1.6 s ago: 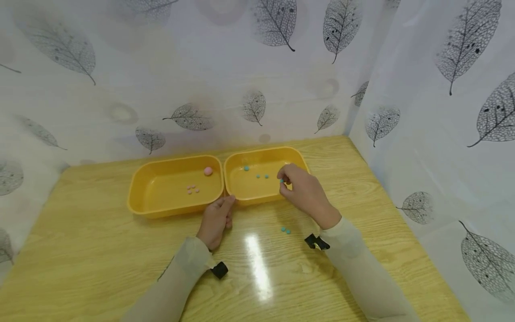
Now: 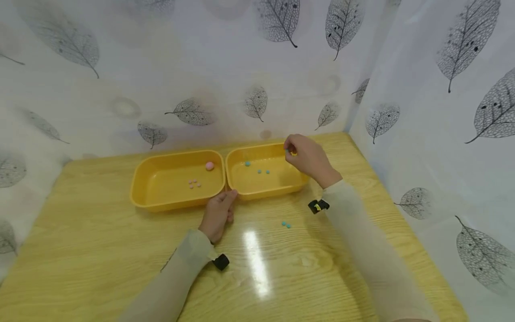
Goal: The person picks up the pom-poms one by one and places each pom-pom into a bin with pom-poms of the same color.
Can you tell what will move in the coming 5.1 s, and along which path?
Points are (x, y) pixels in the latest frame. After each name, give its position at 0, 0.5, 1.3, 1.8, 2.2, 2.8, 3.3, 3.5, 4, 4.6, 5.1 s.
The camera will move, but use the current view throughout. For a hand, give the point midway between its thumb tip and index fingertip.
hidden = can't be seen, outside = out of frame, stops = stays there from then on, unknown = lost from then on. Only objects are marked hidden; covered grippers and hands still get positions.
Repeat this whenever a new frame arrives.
right hand: (287, 152) (276, 151) (262, 168) (262, 164) (268, 151) (282, 180) (278, 200) (283, 208) (294, 220) (279, 212) (279, 209)

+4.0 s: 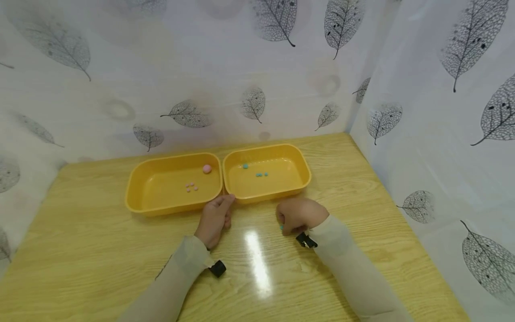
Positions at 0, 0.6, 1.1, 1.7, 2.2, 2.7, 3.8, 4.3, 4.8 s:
right hand: (293, 225) (277, 216) (277, 213) (266, 214) (274, 178) (276, 178) (274, 161) (269, 160) (263, 166)

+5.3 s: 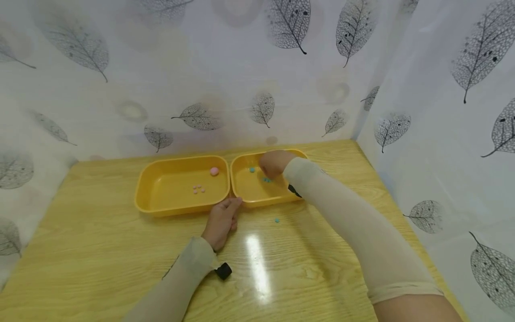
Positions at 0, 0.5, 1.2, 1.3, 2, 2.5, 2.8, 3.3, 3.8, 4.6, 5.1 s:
small blue pom-pom: (277, 221) (277, 221) (277, 221) (277, 221) (277, 221) hidden hidden hidden hidden hidden (279, 189)
right hand: (271, 172) (266, 166) (284, 187) (283, 190) (276, 208) (279, 220) (279, 221) (281, 219) (278, 223) (273, 206) (281, 191)

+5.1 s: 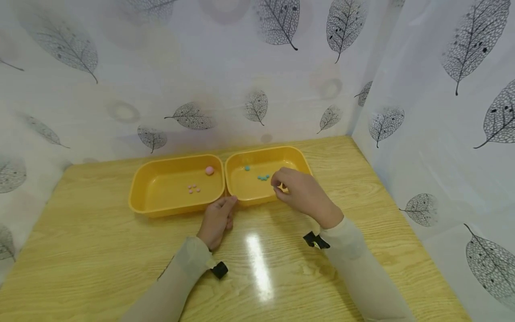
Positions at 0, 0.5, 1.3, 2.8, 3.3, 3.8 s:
small blue pom-pom: (274, 187) (276, 184) (277, 184) (280, 171) hidden hidden
right hand: (275, 188) (278, 186) (278, 186) (280, 173) (269, 156) (264, 162)

